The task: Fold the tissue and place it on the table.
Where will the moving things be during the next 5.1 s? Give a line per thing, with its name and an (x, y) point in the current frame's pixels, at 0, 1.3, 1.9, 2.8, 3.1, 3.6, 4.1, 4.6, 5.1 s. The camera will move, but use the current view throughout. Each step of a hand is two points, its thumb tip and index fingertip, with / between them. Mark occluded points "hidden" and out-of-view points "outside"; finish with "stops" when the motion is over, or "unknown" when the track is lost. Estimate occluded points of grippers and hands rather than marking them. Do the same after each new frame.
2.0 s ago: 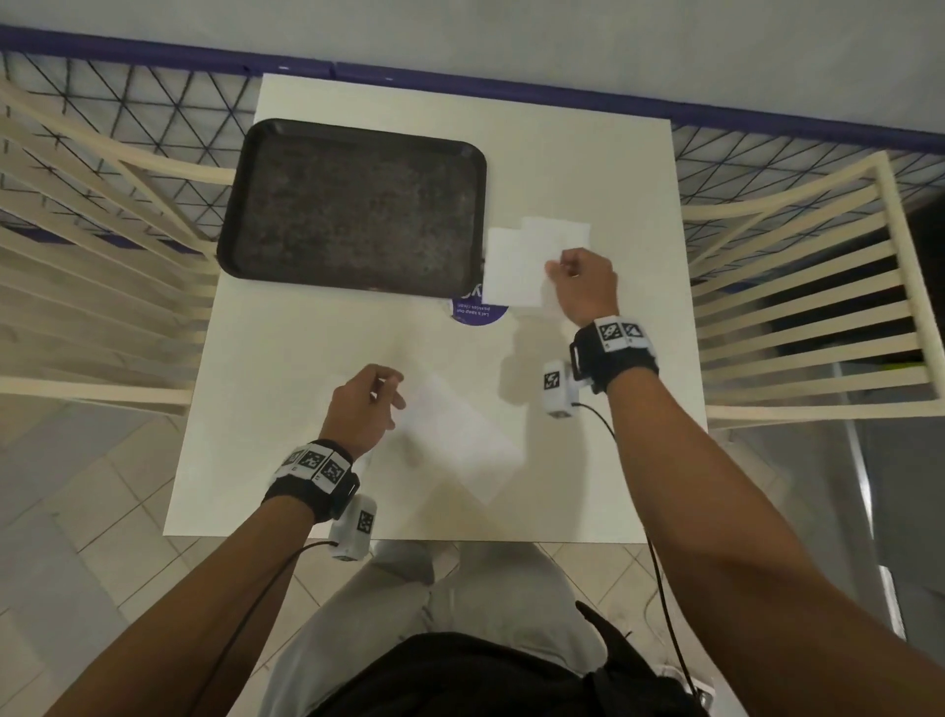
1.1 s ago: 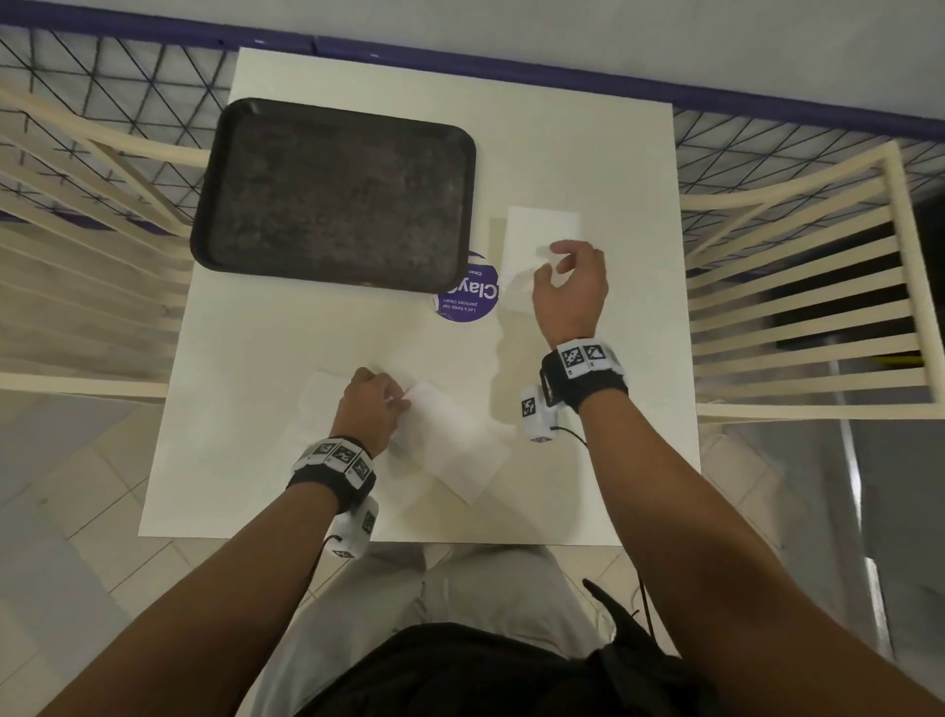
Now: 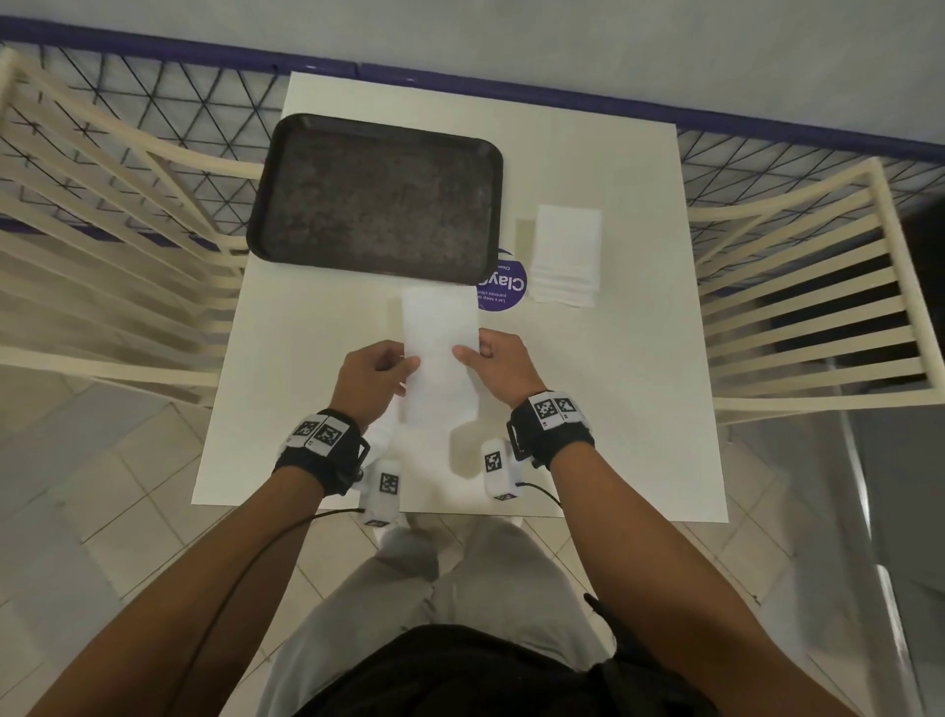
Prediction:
white tissue: (440, 356) (428, 387) (416, 389) (417, 379) (481, 295) (563, 236) stops
white tissue: (408, 351) (408, 351) (408, 351) (408, 351) (408, 351) (408, 351) (398, 384) (400, 391) (406, 372)
left hand: (415, 361)/(413, 366) (395, 356)/(399, 356) (400, 358)/(404, 361) (378, 345)/(377, 347) (404, 351)/(406, 357) (371, 391)/(370, 385) (372, 398)/(336, 387) (385, 375)/(370, 379) (399, 356)/(378, 351)
right hand: (457, 347)/(462, 356) (453, 355)/(445, 341) (416, 355)/(416, 359) (441, 368)/(444, 368) (514, 288)/(513, 287) (593, 229)/(591, 227) (599, 237)/(603, 225) (468, 327)/(471, 317) (432, 371)/(449, 377)

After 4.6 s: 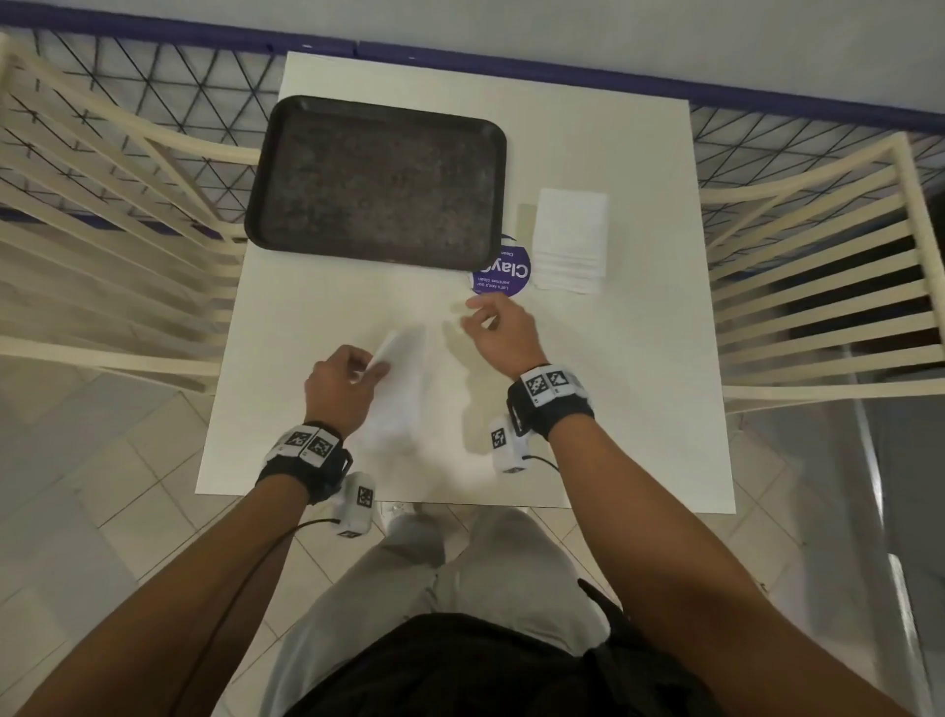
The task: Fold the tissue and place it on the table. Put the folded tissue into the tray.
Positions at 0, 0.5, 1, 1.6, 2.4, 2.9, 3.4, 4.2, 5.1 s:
white tissue: (393, 384) (409, 355) (417, 364) (422, 379) (405, 373) (407, 357) (481, 287) (569, 225) hidden
left hand: (385, 365)/(370, 369) (399, 346)/(378, 341) (386, 359)/(388, 349) (385, 348)/(388, 339) (368, 336)/(376, 336) (365, 322)/(376, 319) (445, 258)/(444, 256) (557, 231)/(522, 232) (565, 249)/(563, 246)
right hand: (469, 316)/(472, 306) (433, 361)/(450, 367) (457, 351)/(455, 342) (457, 352)/(444, 344) (423, 340)/(427, 345) (426, 330)/(434, 330) (513, 273)/(519, 283) (586, 224)/(608, 219) (585, 234)/(594, 240)

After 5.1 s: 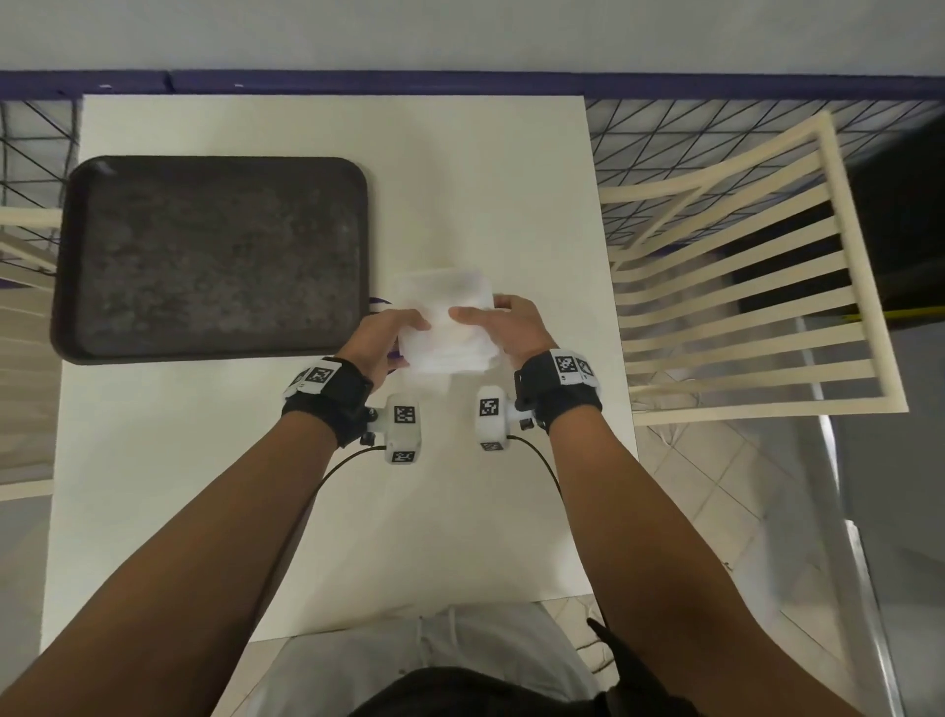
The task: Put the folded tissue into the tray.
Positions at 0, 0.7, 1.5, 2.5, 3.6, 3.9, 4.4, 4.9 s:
stack of folded white tissues: (444, 321) (393, 294) (296, 337) (267, 350) (248, 329) (246, 332) (240, 337) (235, 340)
stack of folded white tissues: hidden hidden (255, 342) (169, 347) (116, 304) (135, 306) (126, 313) (116, 306)
left hand: (430, 330)/(430, 324) (381, 293)/(366, 290) (244, 341)/(244, 312) (128, 344)/(147, 336) (127, 283)/(51, 250) (183, 313)/(120, 265) (167, 314)/(114, 280) (163, 305)/(91, 261)
right hand: (448, 315)/(469, 308) (405, 291)/(439, 273) (274, 309)/(309, 278) (255, 326)/(253, 306) (247, 305)/(240, 286) (239, 312)/(240, 290) (230, 315)/(236, 295) (211, 318)/(235, 294)

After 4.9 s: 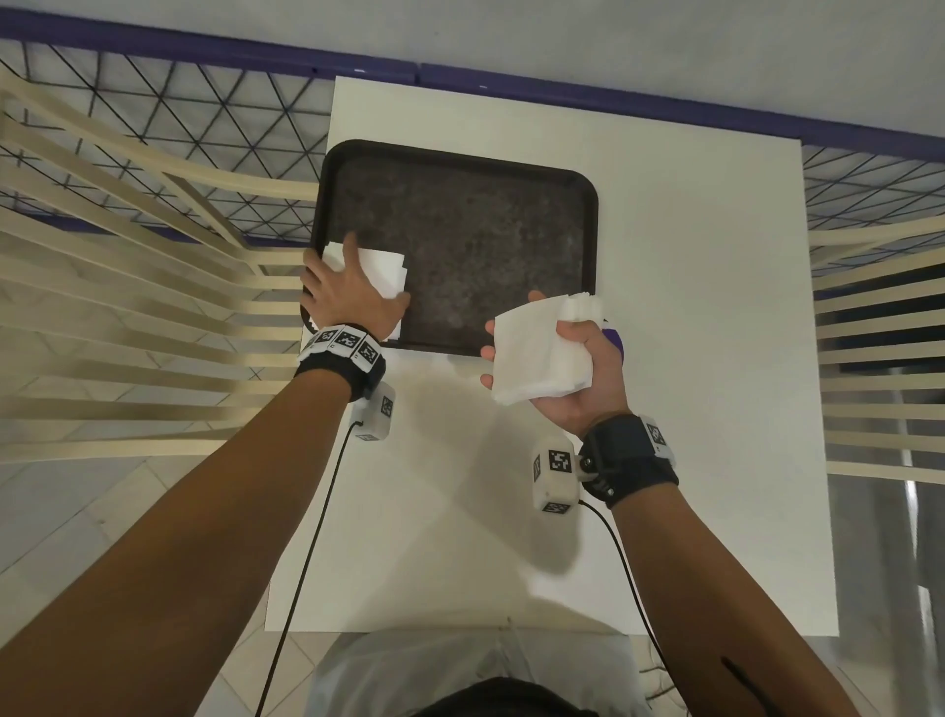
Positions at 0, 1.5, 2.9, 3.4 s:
stack of folded white tissues: (545, 349) (497, 371) (464, 296) (461, 307)
left hand: (407, 294)/(350, 242) (511, 346)/(518, 340) (463, 287)/(435, 275) (436, 309)/(413, 274)
right hand: (545, 327)/(530, 301) (514, 306)/(511, 336) (494, 295)/(509, 278) (494, 313)/(494, 305)

